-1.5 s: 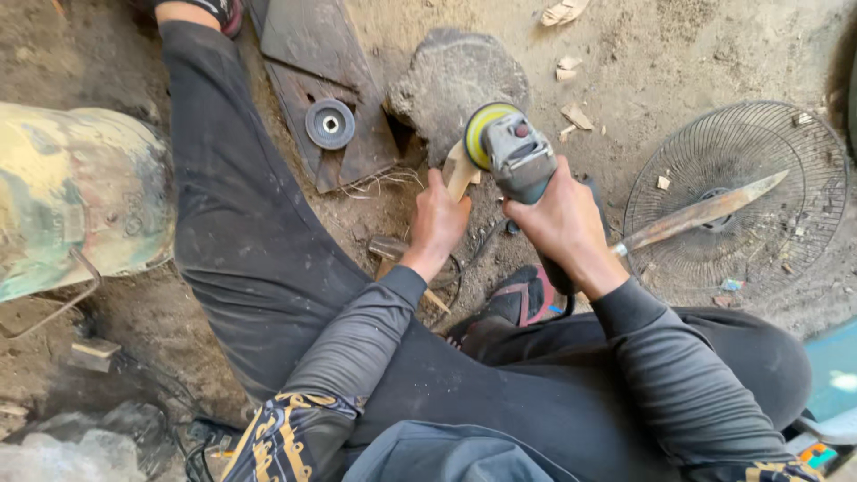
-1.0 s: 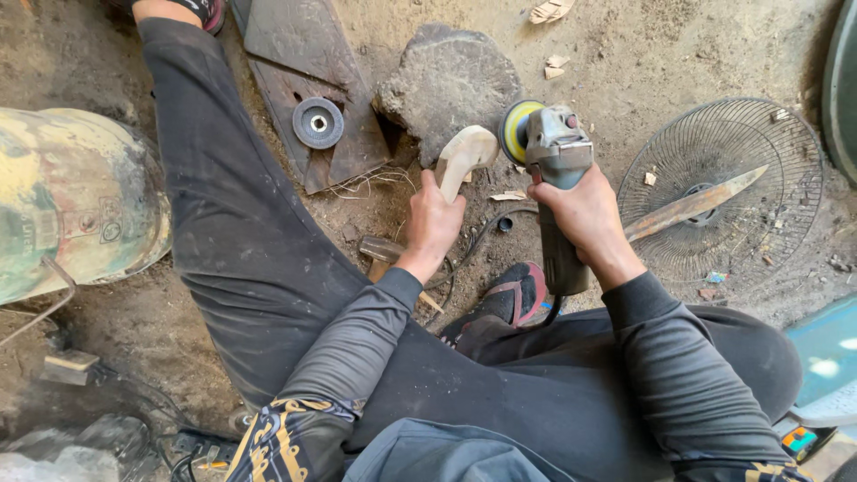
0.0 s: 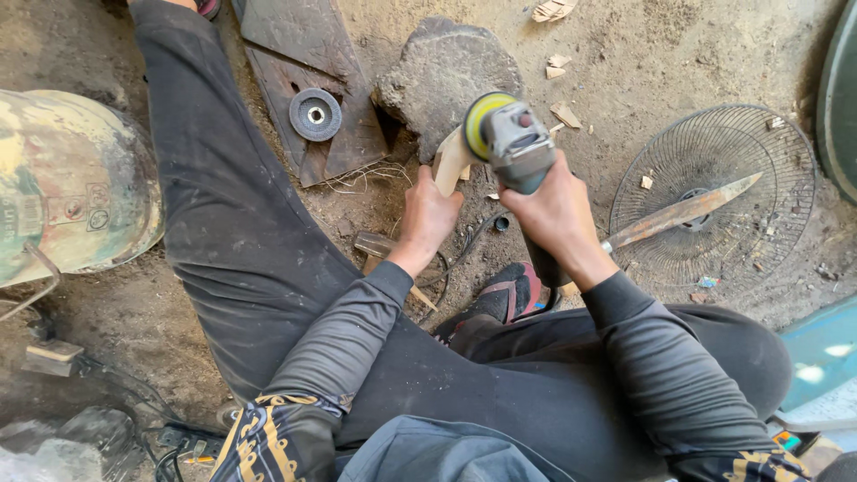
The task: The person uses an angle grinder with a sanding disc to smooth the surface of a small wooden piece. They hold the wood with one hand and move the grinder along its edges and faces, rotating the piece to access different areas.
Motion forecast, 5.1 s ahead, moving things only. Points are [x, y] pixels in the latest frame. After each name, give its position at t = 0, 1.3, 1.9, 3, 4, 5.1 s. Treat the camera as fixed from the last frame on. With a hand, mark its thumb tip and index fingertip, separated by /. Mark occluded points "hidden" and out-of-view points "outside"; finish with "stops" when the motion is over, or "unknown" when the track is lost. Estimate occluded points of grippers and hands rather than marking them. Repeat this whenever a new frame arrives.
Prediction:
angle grinder with yellow sanding disc: [525, 174] [585, 189] [519, 201] [552, 159] [518, 201] [490, 218]
curved pale wooden piece: [451, 157] [455, 128] [430, 147] [443, 148] [435, 150] [425, 145]
left hand: [455, 193]/[435, 178] [432, 121]/[392, 107] [397, 119]/[407, 141] [399, 124]/[401, 142] stops
right hand: [502, 188]/[539, 158] [558, 198]/[595, 165] [499, 220]/[534, 187] [525, 168]/[563, 139] [495, 212]/[532, 179] [472, 234]/[504, 197]

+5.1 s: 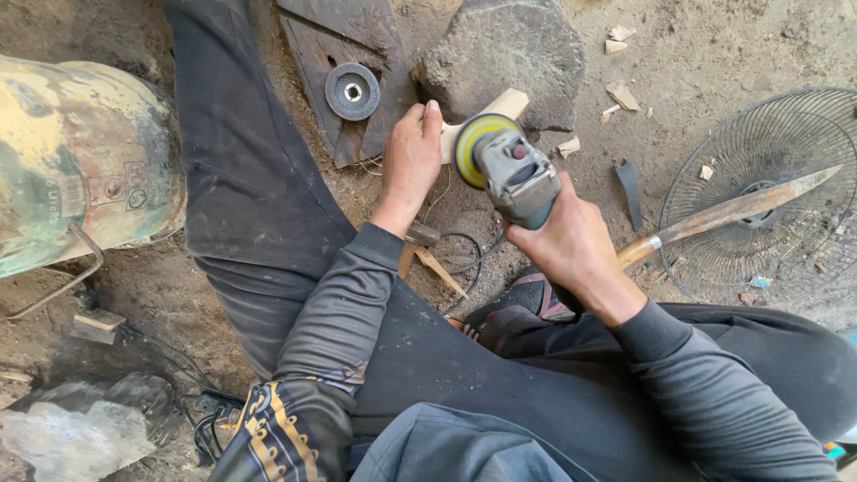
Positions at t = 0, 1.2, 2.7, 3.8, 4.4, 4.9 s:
angle grinder with yellow sanding disc: [530, 210] [545, 199] [552, 197] [527, 214] [530, 208] [607, 156]
left hand: [433, 101]/[435, 123] [432, 101]/[430, 124] [435, 120]/[444, 136] [433, 115]/[438, 137] [436, 117]/[438, 137] [438, 132]/[454, 148]
right hand: [510, 227]/[546, 188] [522, 215]/[563, 182] [530, 214]/[567, 172] [512, 234]/[549, 191] [520, 234]/[551, 192] [575, 158]/[617, 130]

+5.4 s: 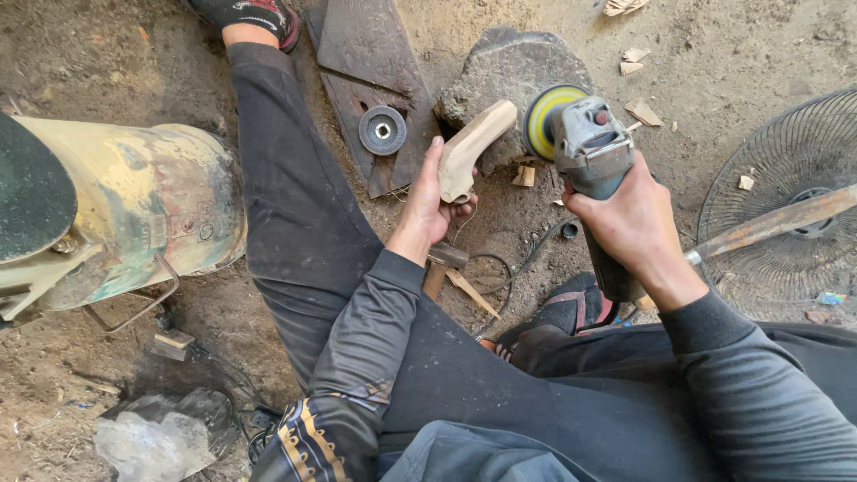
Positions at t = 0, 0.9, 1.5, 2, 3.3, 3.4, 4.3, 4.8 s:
angle grinder with yellow sanding disc: [600, 183] [567, 190] [543, 214] [612, 172] [544, 200] [568, 187] [535, 206] [537, 206]
curved pale wooden piece: [473, 143] [476, 160] [467, 176] [487, 155] [462, 166] [473, 159] [453, 165] [453, 160]
left hand: [433, 139]/[471, 153] [444, 145]/[473, 177] [444, 150]/[475, 172] [449, 148]/[476, 174] [446, 143]/[476, 169] [446, 144]/[479, 165] [441, 140]/[471, 165] [435, 138]/[466, 160]
right hand: [567, 194]/[609, 161] [543, 204]/[581, 167] [524, 232]/[561, 193] [582, 181]/[616, 156] [524, 219]/[560, 180] [540, 198]/[577, 161] [519, 224]/[548, 181] [517, 222]/[549, 182]

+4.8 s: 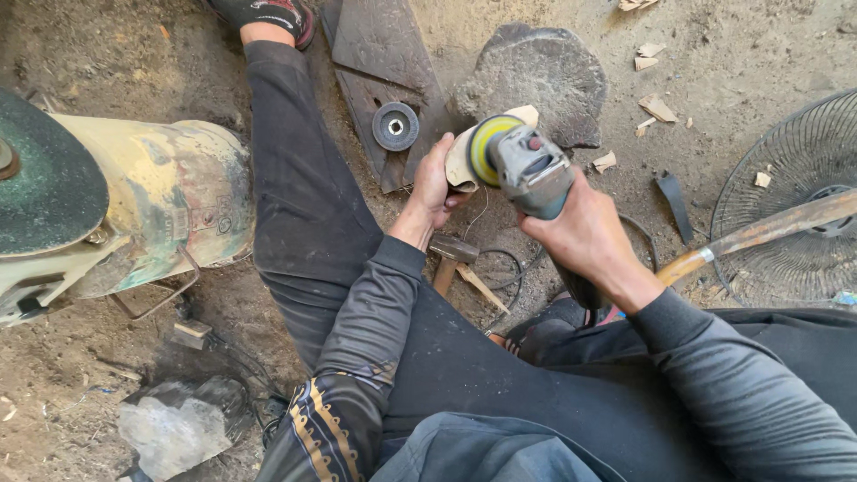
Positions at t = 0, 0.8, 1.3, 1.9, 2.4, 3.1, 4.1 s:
angle grinder with yellow sanding disc: [542, 199] [546, 198] [536, 209] [550, 197] [614, 165] [554, 192] [569, 182]
curved pale wooden piece: [462, 155] [463, 157] [459, 162] [469, 165] [489, 144] [473, 162] [481, 156]
right hand: [522, 215]/[555, 176] [525, 214]/[555, 173] [522, 231]/[550, 189] [533, 221]/[566, 181] [584, 173]/[621, 148] [539, 212]/[573, 175] [550, 202]/[585, 163]

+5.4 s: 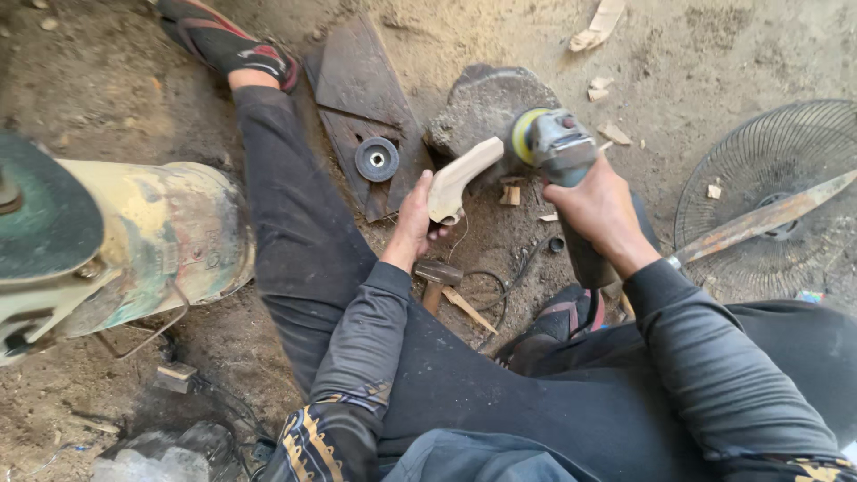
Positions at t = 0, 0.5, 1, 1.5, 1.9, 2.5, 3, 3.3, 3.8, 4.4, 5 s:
angle grinder with yellow sanding disc: [572, 181] [656, 190] [672, 201] [613, 224] [601, 227] [595, 215] [575, 217] [603, 205] [560, 205] [548, 204] [541, 213]
curved pale wooden piece: [461, 173] [476, 179] [479, 200] [481, 173] [478, 149] [469, 182] [472, 200] [464, 189] stops
left hand: [427, 170]/[460, 185] [454, 200]/[474, 191] [455, 208]/[496, 214] [476, 205]/[452, 168] [465, 182]/[452, 162] [454, 215]/[438, 188] [451, 234]/[445, 213] [440, 221]/[438, 193] [444, 222]/[441, 194] stops
right hand: [546, 188]/[579, 158] [626, 188]/[642, 164] [653, 192]/[663, 179] [598, 213]/[601, 203] [590, 220]/[592, 210] [569, 215]/[578, 199] [549, 226]/[581, 196] [577, 211]/[601, 182] [538, 217]/[568, 187] [529, 220]/[560, 190] [527, 225]/[559, 183]

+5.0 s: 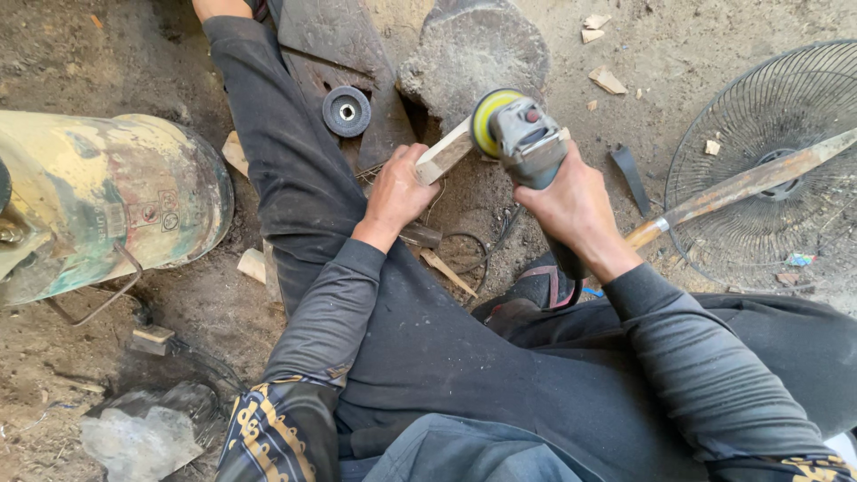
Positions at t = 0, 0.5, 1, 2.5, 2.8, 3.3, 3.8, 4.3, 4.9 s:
angle grinder with yellow sanding disc: [537, 174] [536, 174] [547, 171] [555, 165] [570, 165] [564, 180] [557, 175] [538, 172] [543, 166]
curved pale wooden piece: [449, 150] [446, 151] [451, 149] [448, 147] [454, 154] [428, 146] [439, 136] [445, 136] [451, 133]
left hand: [437, 182]/[428, 150] [435, 184]/[428, 152] [434, 184]/[430, 154] [439, 181]/[423, 147] [437, 174]/[431, 143] [452, 158]/[436, 134] [456, 131]/[439, 119] [462, 136]/[445, 121] [470, 135]/[448, 120]
right hand: [521, 188]/[558, 140] [516, 190]/[551, 150] [528, 182]/[561, 151] [532, 179]/[570, 143] [541, 176]/[567, 148] [535, 189]/[555, 162] [531, 186]/[547, 157] [513, 183]/[532, 153] [516, 174]/[542, 141]

